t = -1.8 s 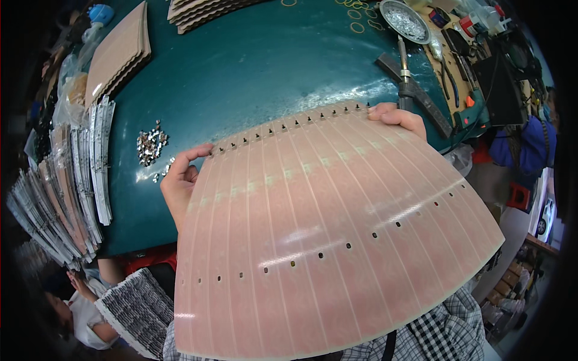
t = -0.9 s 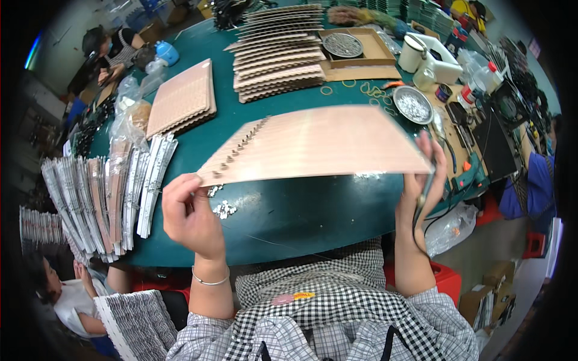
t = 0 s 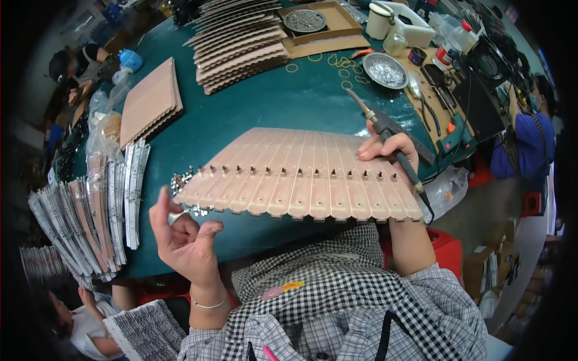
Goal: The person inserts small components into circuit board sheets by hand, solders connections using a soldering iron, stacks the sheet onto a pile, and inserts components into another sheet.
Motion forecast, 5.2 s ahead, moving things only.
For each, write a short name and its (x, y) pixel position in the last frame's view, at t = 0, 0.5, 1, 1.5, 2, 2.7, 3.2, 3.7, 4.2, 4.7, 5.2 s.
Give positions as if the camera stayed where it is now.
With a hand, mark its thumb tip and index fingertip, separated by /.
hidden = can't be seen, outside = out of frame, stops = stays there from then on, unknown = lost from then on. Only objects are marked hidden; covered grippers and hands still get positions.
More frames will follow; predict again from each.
pink and white LED circuit board sheet: (303, 170) (321, 184) (327, 188) (328, 187) (317, 188) (313, 189) (315, 184) (328, 192) (317, 183) (294, 197) (301, 208)
soldering iron with black handle: (387, 135) (392, 121) (394, 125) (393, 123) (393, 122) (393, 127) (395, 129) (386, 135) (424, 84) (361, 148) (329, 190)
left hand: (218, 215)/(168, 192) (219, 233)/(198, 224) (223, 239)/(200, 231) (221, 235)/(194, 227) (229, 242)/(202, 226) (222, 239)/(191, 223) (297, 278)/(267, 256) (279, 245)/(301, 211) (267, 218)/(276, 192) (267, 206)/(267, 192) (272, 218)/(272, 204)
right hand: (375, 166)/(384, 153) (395, 153)/(387, 142) (391, 156)/(385, 143) (389, 155)/(385, 143) (390, 159)/(384, 141) (393, 171)/(382, 149) (378, 176)/(378, 155) (363, 183)/(366, 164) (371, 130)/(393, 93) (378, 156)/(347, 133) (323, 192)/(328, 188)

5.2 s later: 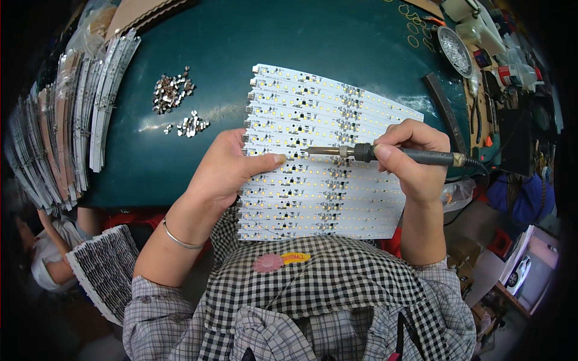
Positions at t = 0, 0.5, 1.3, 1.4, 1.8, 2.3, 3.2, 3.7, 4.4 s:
pink and white LED circuit board sheet: (325, 158) (325, 157) (322, 158) (322, 158) (324, 152) (327, 154) (359, 108) (349, 112) (329, 105)
soldering iron with black handle: (379, 153) (355, 142) (349, 143) (355, 144) (403, 112) (398, 100) (474, 100) (478, 106) (465, 89)
left hand: (285, 161)/(286, 141) (285, 163)/(286, 143) (288, 161)/(285, 139) (288, 162)/(285, 140) (284, 163)/(283, 143) (288, 161)/(285, 140) (327, 172)/(373, 145) (326, 188)/(393, 150) (188, 118)/(158, 88)
right hand: (372, 153)/(378, 149) (358, 148)/(363, 139) (353, 154)/(361, 141) (358, 153)/(365, 142) (422, 125)/(411, 98) (372, 106)/(377, 84) (420, 118)/(427, 99) (417, 124)/(428, 102) (430, 123)/(432, 99)

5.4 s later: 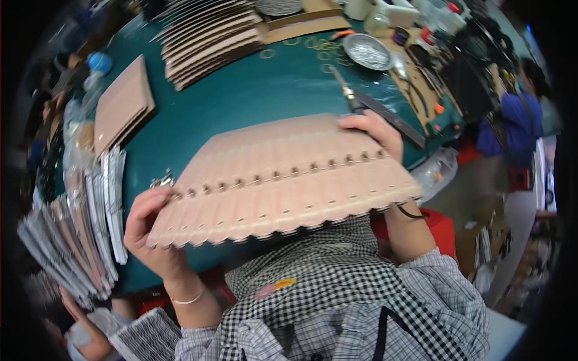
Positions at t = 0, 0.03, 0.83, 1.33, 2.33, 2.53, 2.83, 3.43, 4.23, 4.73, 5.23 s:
pink and white LED circuit board sheet: (284, 176) (283, 176) (297, 189) (314, 198) outside outside outside outside hidden hidden hidden
soldering iron with black handle: (356, 106) (359, 107) (406, 78) (401, 75) stops
pink circuit board sheet: (121, 101) (121, 101) (121, 101) (121, 101) (121, 101) (121, 101) (121, 101) (122, 103) (232, 65) (272, 139) (266, 140)
left hand: (177, 207)/(165, 194) (175, 209)/(161, 196) (211, 235)/(197, 231) (233, 249)/(224, 247) (252, 164)/(246, 158) (258, 165)/(250, 160) (264, 164)/(256, 157) (269, 166)/(263, 162) (230, 217)/(222, 210) (202, 206)/(197, 203) (228, 204)/(233, 202)
right hand: (352, 147)/(349, 123) (349, 147)/(346, 124) (391, 73)/(390, 70) (416, 192)/(386, 185) outside outside outside (151, 101)/(159, 87) (341, 82)/(333, 74) (349, 163)/(349, 145) (281, 198)/(274, 192)

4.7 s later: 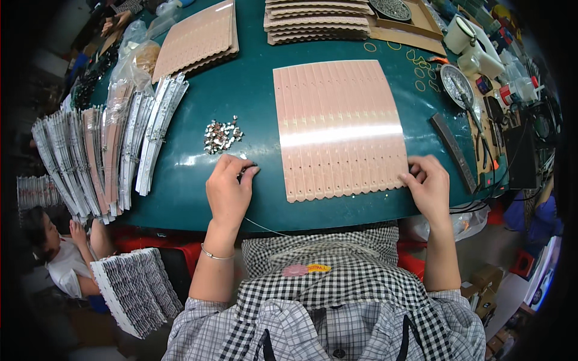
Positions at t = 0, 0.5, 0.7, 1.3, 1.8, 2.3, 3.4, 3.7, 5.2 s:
small metal component: hidden (300, 179) (331, 192) (349, 198) (403, 154) stops
small metal component: hidden hidden hidden hidden (346, 183) (330, 184) (355, 188) (362, 188) (392, 155)
left hand: (252, 169)/(248, 164) (290, 176)/(295, 175) (318, 188)/(323, 186) (341, 195)/(344, 195) (338, 186)/(341, 182) (328, 187)/(329, 180) (347, 189)/(353, 184) (354, 192)/(360, 190) (270, 179)/(275, 171)
right hand: (405, 178)/(410, 162) (346, 189)/(343, 180) (339, 195)/(338, 188) (350, 203)/(351, 196) (407, 158)/(406, 152) (403, 157)/(403, 152) (355, 200)/(361, 189) (364, 195)/(367, 187) (399, 157)/(399, 153)

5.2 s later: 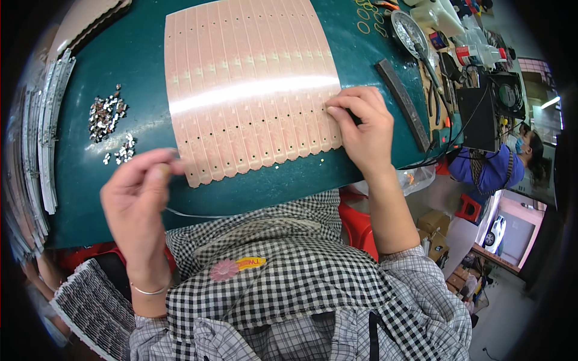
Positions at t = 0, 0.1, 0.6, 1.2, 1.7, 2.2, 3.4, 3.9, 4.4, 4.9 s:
small metal component: hidden (208, 168) (268, 167) (320, 107) (321, 109) hidden hidden hidden (313, 114) (313, 114)
small metal component: hidden hidden hidden hidden (137, 141) (229, 170) (312, 110) (308, 110) (302, 114) (291, 119)
small metal component: hidden hidden hidden hidden hidden hidden hidden (135, 135) (219, 161) (255, 186)
left hand: (160, 164)/(166, 150) (199, 166)/(207, 160) (260, 165)/(273, 165) (132, 141)/(129, 132) (132, 147)/(131, 133) (224, 166)/(215, 134) (136, 139)/(128, 131) (130, 142)/(129, 132) (209, 163)/(209, 146) (247, 185)/(237, 151)
right hand: (334, 109)/(335, 104) (347, 107)/(349, 97) (273, 172)/(279, 164) (325, 107)/(327, 103) (326, 108)/(328, 104) (278, 147)/(274, 136) (320, 111)/(320, 102) (317, 109)/(314, 101) (314, 111)/(313, 103) (253, 184)/(255, 179)

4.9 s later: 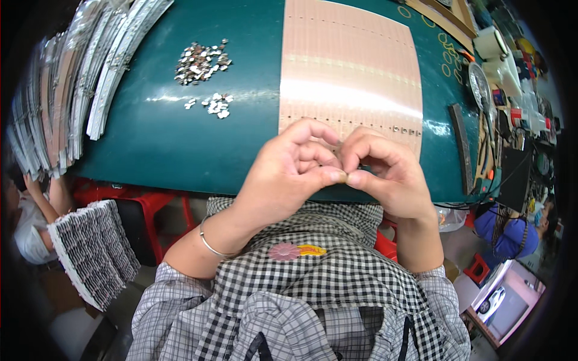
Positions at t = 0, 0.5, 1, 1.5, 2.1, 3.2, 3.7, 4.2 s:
small metal component: (346, 175) (388, 126) (387, 125) (385, 127) hidden hidden hidden hidden
small metal component: hidden hidden hidden (242, 104) (332, 167) (378, 126) stops
left hand: (339, 173)/(336, 141) (226, 99)/(219, 89) (225, 97)/(219, 91) (238, 105)/(235, 99) (325, 164)/(322, 139) (230, 117)/(227, 107) (219, 107)/(221, 104) (227, 113)/(226, 107)
right hand: (346, 173)/(350, 169) (392, 129)/(396, 123) (390, 129)/(394, 125) (389, 129)/(393, 125) (333, 172)/(339, 162) (386, 127)/(388, 122) stops

